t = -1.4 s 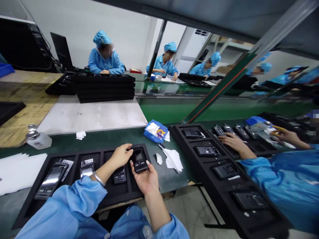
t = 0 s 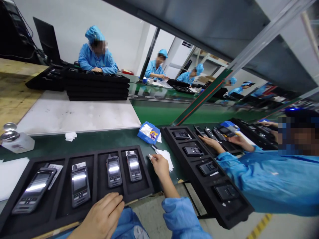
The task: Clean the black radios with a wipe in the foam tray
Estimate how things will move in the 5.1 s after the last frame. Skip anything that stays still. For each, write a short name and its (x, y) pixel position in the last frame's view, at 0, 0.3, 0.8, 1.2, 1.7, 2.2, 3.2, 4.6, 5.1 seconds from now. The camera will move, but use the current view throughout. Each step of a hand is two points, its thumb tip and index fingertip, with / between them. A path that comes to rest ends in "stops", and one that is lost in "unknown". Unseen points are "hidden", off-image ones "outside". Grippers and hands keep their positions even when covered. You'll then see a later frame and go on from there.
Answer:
small white wipe: (151, 157) (133, 158) (136, 169) (133, 176) (129, 164) (129, 161) (131, 167) (113, 163) (115, 165)
left hand: (115, 212)/(124, 204) (136, 201)/(140, 186) (136, 199)/(138, 188) (136, 198)/(139, 188) (135, 197)/(139, 188) (131, 198)/(139, 188) (132, 200)/(138, 188) (121, 201)/(123, 186) (119, 204)/(122, 188)
right hand: (152, 157)/(151, 158) (140, 159)/(134, 159) (140, 165)/(133, 166) (134, 168)/(129, 168) (134, 166)/(130, 167) (133, 160)/(127, 161) (134, 168)/(130, 169) (117, 161)/(112, 163) (120, 167)/(115, 170)

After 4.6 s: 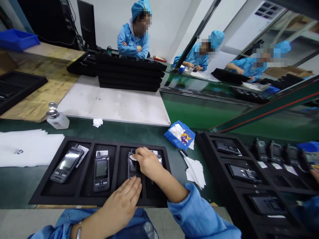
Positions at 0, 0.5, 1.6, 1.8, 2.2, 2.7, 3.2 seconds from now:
small white wipe: (134, 157) (135, 160) (132, 177) (133, 176) (133, 156) (131, 159) (129, 177)
left hand: (139, 201)/(143, 186) (136, 202)/(141, 187) (135, 204)/(140, 189) (135, 204)/(140, 190) (135, 204)/(140, 188) (135, 203)/(139, 189) (134, 206)/(136, 194)
right hand: (138, 156)/(132, 157) (140, 164)/(135, 166) (137, 176)/(131, 177) (137, 175)/(131, 177) (138, 155)/(132, 157) (137, 162)/(131, 164) (135, 169)/(128, 172)

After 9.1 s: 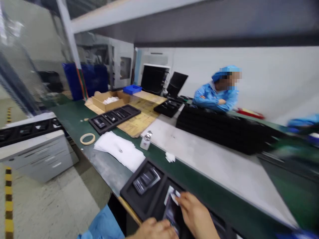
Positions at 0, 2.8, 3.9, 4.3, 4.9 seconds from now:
small white wipe: (175, 199) hidden hidden (162, 183) (144, 177)

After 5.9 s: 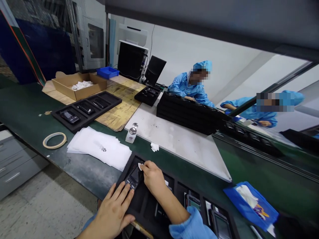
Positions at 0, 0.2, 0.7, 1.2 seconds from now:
small white wipe: (141, 167) (140, 170) (130, 177) (138, 167)
right hand: (144, 169)/(137, 167) (144, 172)/(137, 170) (136, 177)/(130, 176) (142, 167)/(135, 166)

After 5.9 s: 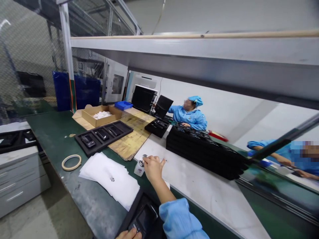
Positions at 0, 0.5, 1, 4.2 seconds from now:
small white wipe: hidden hidden (156, 189) (143, 203)
right hand: (146, 159)/(142, 160) (144, 162)/(141, 164) (160, 191)/(156, 188) (149, 216)/(141, 211)

